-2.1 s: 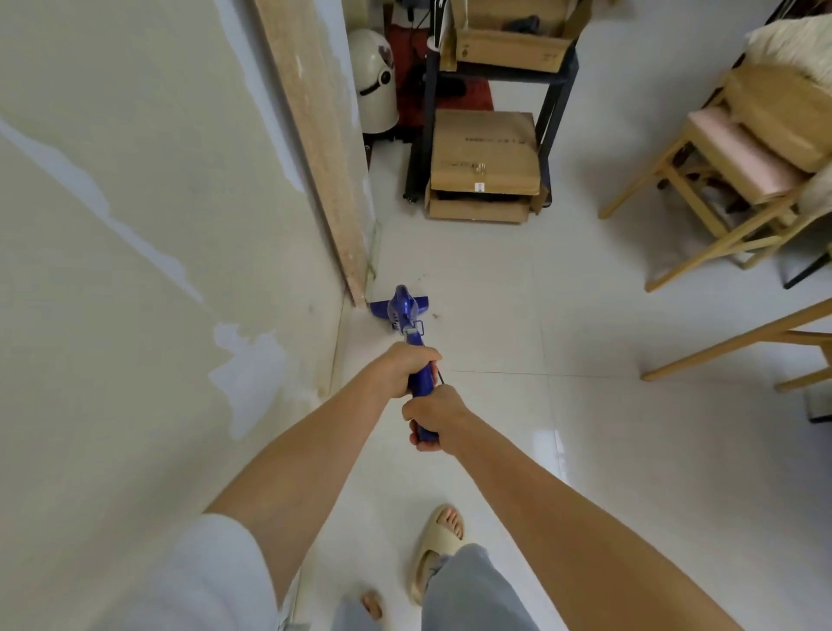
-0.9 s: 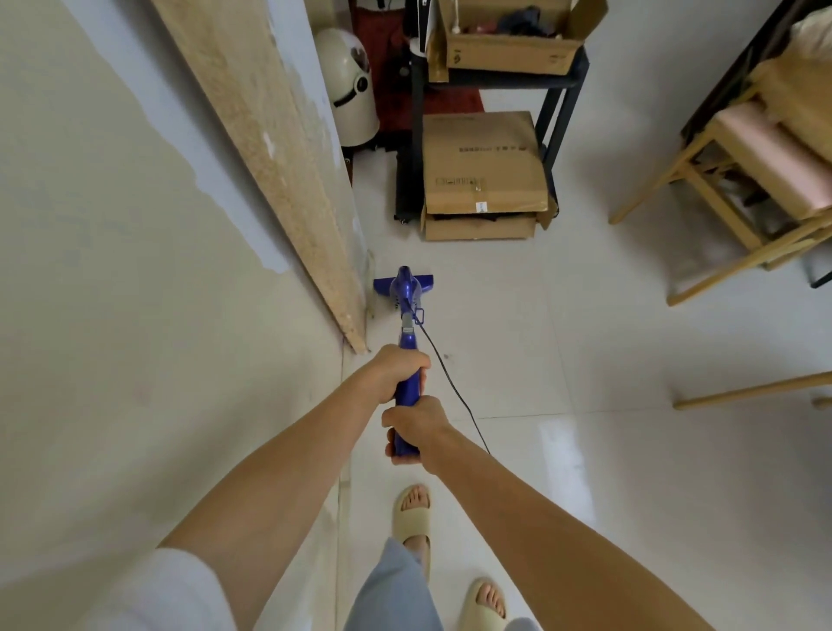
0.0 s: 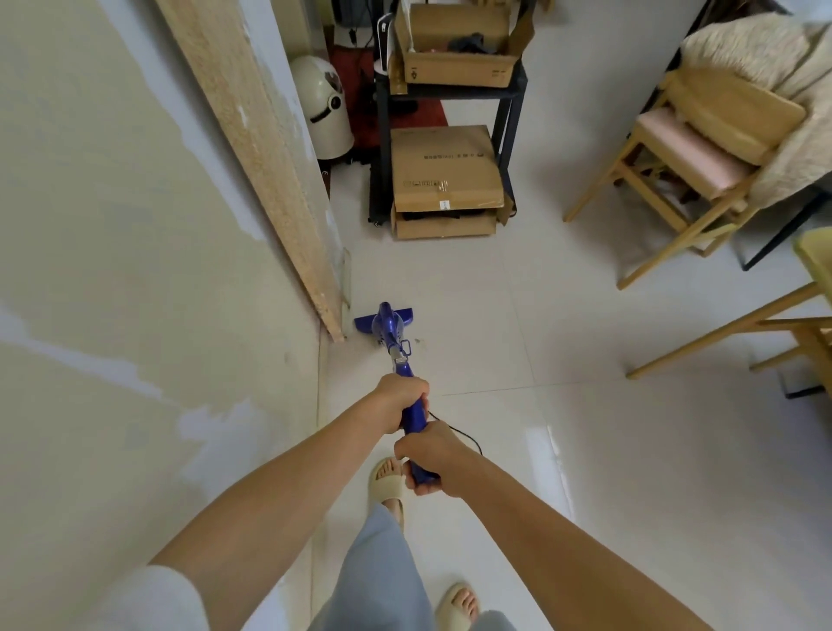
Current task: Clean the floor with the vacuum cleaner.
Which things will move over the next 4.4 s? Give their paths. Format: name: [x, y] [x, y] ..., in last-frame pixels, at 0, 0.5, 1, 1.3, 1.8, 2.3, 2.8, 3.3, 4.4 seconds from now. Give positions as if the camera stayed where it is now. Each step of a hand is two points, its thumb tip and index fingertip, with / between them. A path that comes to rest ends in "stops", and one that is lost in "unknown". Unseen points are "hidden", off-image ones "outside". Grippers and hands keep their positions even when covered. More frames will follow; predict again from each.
blue stick vacuum cleaner: [394, 343] [438, 453] [409, 380] [384, 308] [373, 257] [401, 317] [475, 487] [499, 520] [441, 266]
left hand: [425, 399]/[427, 398] [515, 463]/[508, 471] [455, 413]/[454, 414] [416, 355]/[413, 355] [410, 305]/[402, 307] [447, 361]/[443, 364] [558, 520]/[560, 528] [523, 547]/[522, 562] [486, 297]/[476, 313]
right hand: [400, 460]/[403, 447] [500, 558]/[512, 553] [422, 485]/[428, 469] [391, 411]/[396, 400] [382, 351]/[388, 345] [431, 425]/[434, 417] [590, 626]/[580, 611] outside [460, 360]/[467, 355]

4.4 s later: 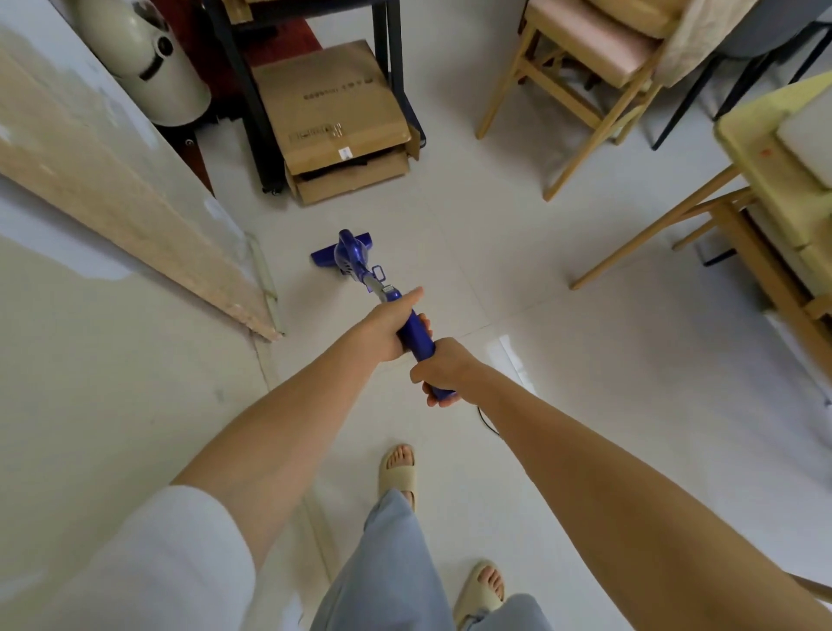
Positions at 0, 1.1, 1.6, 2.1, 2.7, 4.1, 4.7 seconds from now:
blue stick vacuum cleaner: [363, 271] [580, 621] [573, 599] [466, 374] [440, 295] [558, 468] [522, 284]
left hand: [425, 293]/[418, 313] [687, 611]/[690, 620] [624, 586]/[634, 623] [516, 418]/[515, 427] [497, 344]/[491, 350] [601, 537]/[600, 544] [551, 336]/[546, 337]
right hand: [416, 380]/[422, 366] outside outside [510, 492]/[509, 470] [494, 409]/[492, 392] [574, 629]/[582, 605] [529, 394]/[535, 382]

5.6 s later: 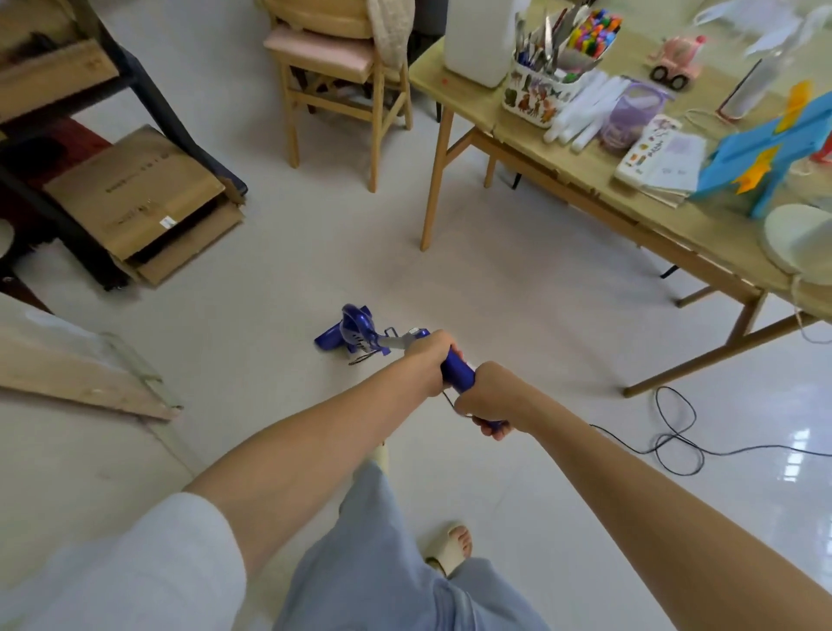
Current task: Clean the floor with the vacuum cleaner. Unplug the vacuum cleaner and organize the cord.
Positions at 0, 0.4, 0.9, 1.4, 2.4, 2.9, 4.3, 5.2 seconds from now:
blue stick vacuum cleaner: [372, 338] [385, 357] [323, 280] [285, 213] [403, 304] [408, 294] [398, 252] [358, 233]
left hand: [454, 354]/[455, 355] [470, 370]/[467, 369] [377, 311]/[372, 311] [322, 242]/[318, 240] [468, 334]/[465, 332] [437, 292]/[483, 312] [416, 163]/[427, 185] [367, 145]/[383, 155]
right hand: [473, 409]/[468, 401] [488, 423]/[481, 416] [375, 359]/[376, 348] [316, 277]/[319, 271] [481, 381]/[475, 371] [516, 367]/[511, 356] [436, 163]/[446, 158] [371, 103]/[384, 93]

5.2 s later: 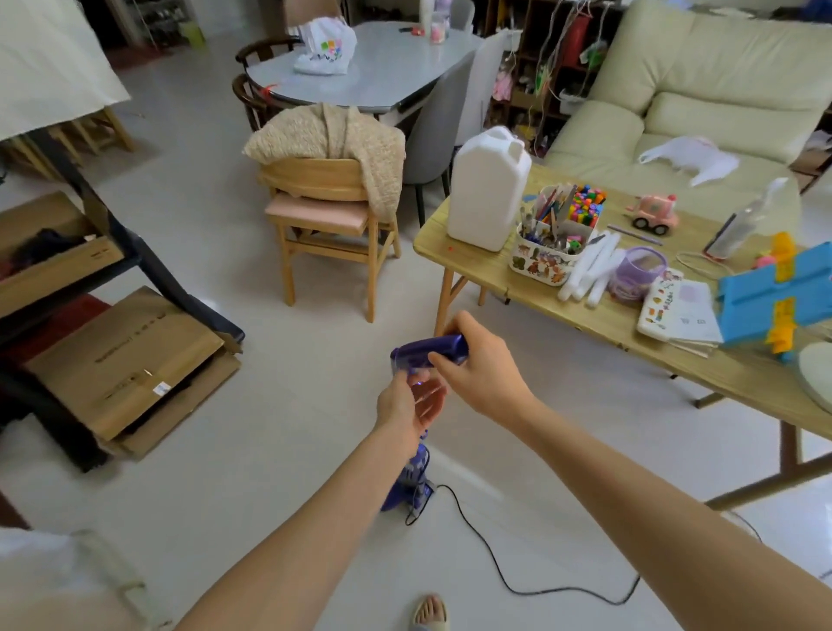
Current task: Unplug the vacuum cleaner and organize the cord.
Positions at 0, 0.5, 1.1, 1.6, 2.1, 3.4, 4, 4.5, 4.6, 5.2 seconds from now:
blue stick vacuum cleaner: [415, 466] [383, 455] stops
black power cord with plug: [572, 589] [572, 589] [572, 589] [572, 589] [572, 589] outside outside outside outside [724, 565]
left hand: [414, 368]/[431, 374] [574, 519]/[562, 503] outside outside outside outside outside outside outside outside
right hand: [431, 353]/[444, 342] [663, 537]/[662, 529] outside outside outside outside outside outside outside outside

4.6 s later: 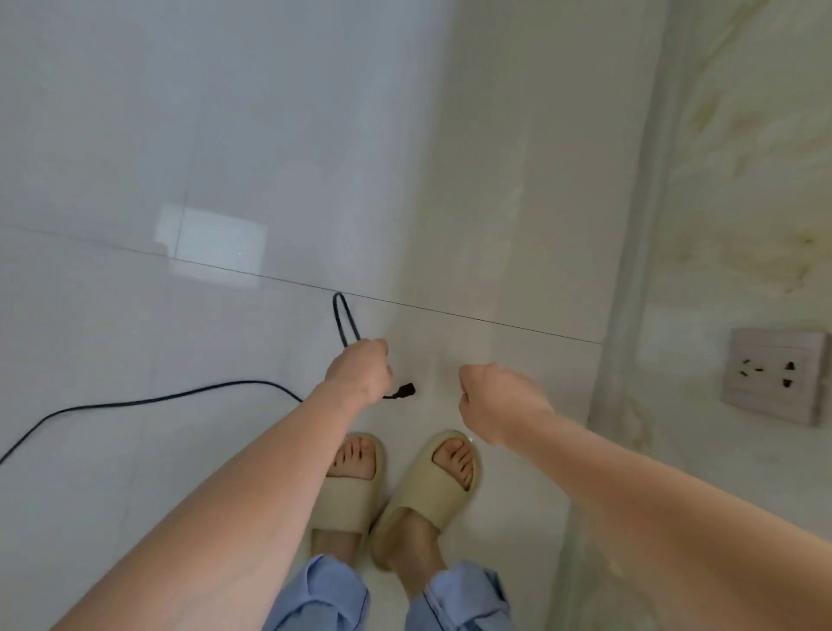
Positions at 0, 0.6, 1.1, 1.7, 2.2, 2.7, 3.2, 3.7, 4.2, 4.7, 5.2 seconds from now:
black power cord with plug: [221, 385] outside outside outside outside outside outside outside hidden hidden hidden

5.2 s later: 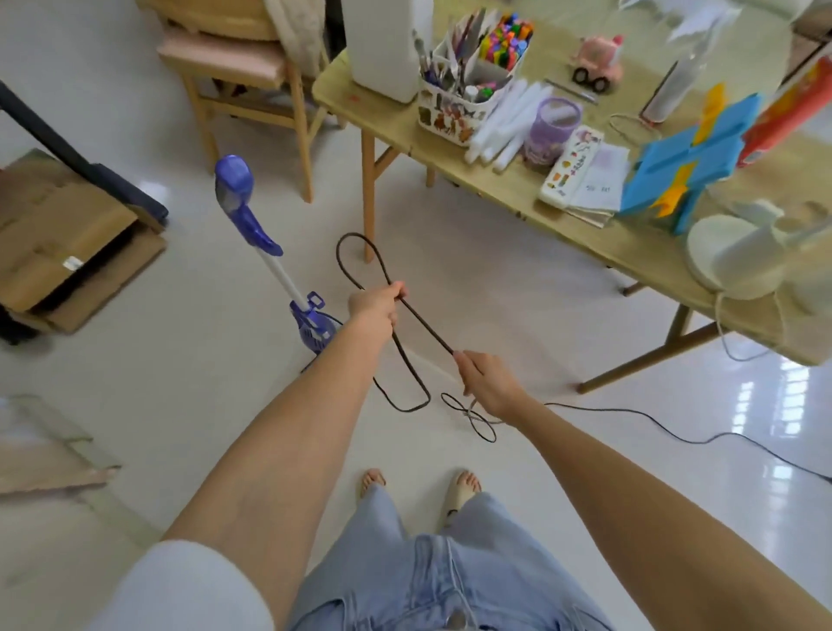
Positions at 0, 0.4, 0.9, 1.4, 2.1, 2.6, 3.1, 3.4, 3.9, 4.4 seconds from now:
black power cord with plug: [422, 323] [436, 358] [431, 360] [454, 334] [449, 242] [432, 303] [407, 358] [424, 389] [413, 323] [445, 317]
left hand: [401, 293]/[405, 299] [372, 294]/[367, 301] [440, 306]/[447, 324] [406, 331]/[396, 346] [412, 306]/[419, 326] [431, 287]/[434, 301] [397, 290]/[396, 299] [437, 321]/[443, 335] [383, 322]/[391, 338] [433, 308]/[420, 325]
right hand: [457, 351]/[466, 382] [514, 380]/[529, 408] [461, 329]/[473, 353] [500, 329]/[537, 353] [479, 343]/[484, 363] [463, 345]/[478, 370] [502, 377]/[498, 379] [461, 374]/[474, 391] [507, 323]/[530, 352] [477, 315]/[504, 329]

